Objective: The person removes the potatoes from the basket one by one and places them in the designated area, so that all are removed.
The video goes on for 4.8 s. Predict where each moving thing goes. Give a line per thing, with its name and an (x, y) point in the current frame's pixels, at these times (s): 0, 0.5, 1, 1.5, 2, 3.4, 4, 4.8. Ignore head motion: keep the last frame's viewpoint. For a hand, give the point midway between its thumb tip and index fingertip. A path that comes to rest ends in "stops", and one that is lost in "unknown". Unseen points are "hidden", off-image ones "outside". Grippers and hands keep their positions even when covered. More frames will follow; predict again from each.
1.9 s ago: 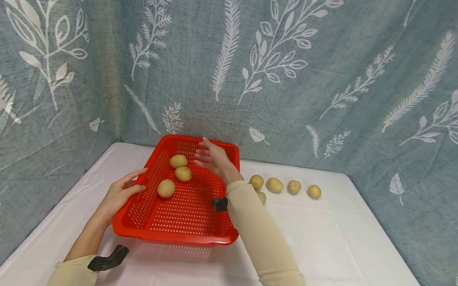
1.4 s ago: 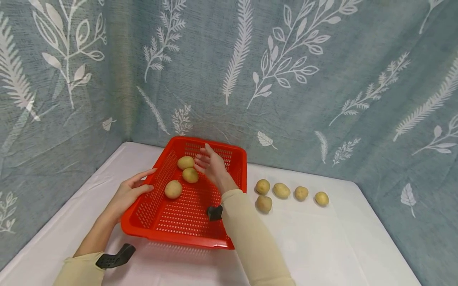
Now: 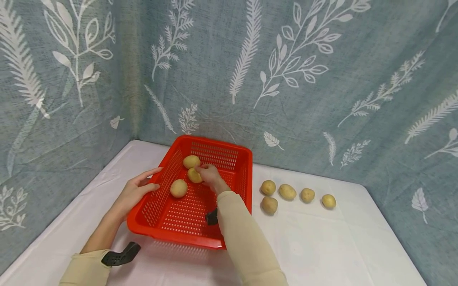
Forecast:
yellow potato: (195, 176) (194, 176) (193, 176) (194, 175) (197, 167) (212, 139) (239, 140) (270, 159)
right hand: (190, 166) (188, 169) (187, 172) (186, 171) (189, 162) (204, 136) (231, 136) (260, 155)

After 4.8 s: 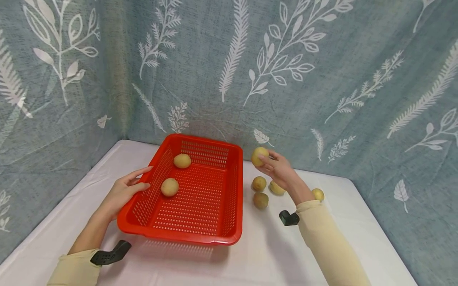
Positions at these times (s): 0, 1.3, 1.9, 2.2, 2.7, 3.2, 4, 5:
yellow potato: (260, 156) (281, 198) (279, 204) stops
right hand: (250, 153) (272, 193) (268, 199) (268, 198) (270, 197) (273, 194) (287, 187) (284, 148)

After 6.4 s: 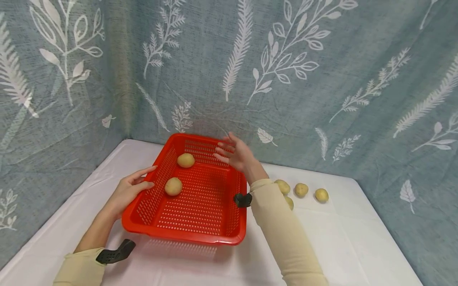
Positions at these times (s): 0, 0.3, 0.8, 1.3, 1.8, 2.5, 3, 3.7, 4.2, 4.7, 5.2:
round tan potato: (173, 187) (173, 187) (173, 187) (173, 187) (173, 187) (174, 187) (178, 183) (186, 158) (208, 149) (228, 149) (256, 154)
right hand: (216, 135) (205, 139) (186, 150) (175, 163) (165, 175) (163, 181) (167, 177) (178, 152) (200, 143) (219, 142) (244, 147)

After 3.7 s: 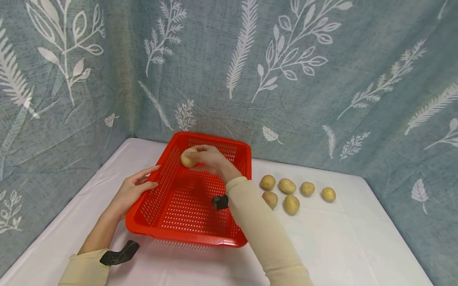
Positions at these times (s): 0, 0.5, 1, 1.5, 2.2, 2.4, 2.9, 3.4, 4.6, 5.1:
round tan potato: (189, 157) (211, 149) (232, 148) (260, 153) (300, 177) (307, 187) (313, 205) (312, 208) (307, 210) (307, 210)
right hand: (181, 151) (203, 142) (222, 141) (249, 146) (289, 169) (296, 178) (299, 196) (296, 199) (263, 117) (210, 115)

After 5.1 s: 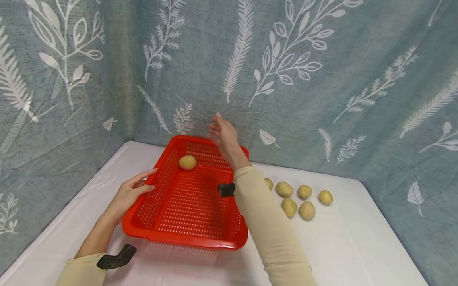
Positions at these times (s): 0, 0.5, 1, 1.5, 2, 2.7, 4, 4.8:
oval yellow potato: (188, 162) (188, 162) (188, 162) (188, 162) (182, 168) (180, 169) (188, 164) (188, 155)
right hand: (208, 118) (197, 132) (199, 149) (188, 153) (176, 163) (171, 168) (181, 159) (183, 149)

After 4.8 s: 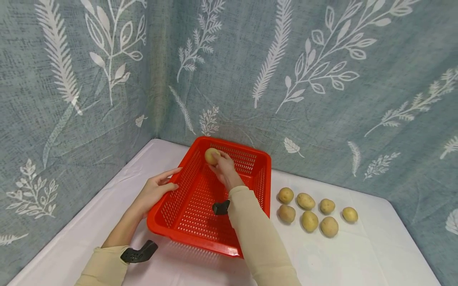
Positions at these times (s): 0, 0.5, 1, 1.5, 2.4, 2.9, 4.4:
oval yellow potato: (212, 156) (216, 151) (229, 141) (251, 137) (313, 151) (343, 172) (353, 230)
right hand: (207, 150) (211, 145) (224, 136) (246, 131) (305, 146) (334, 166) (342, 220)

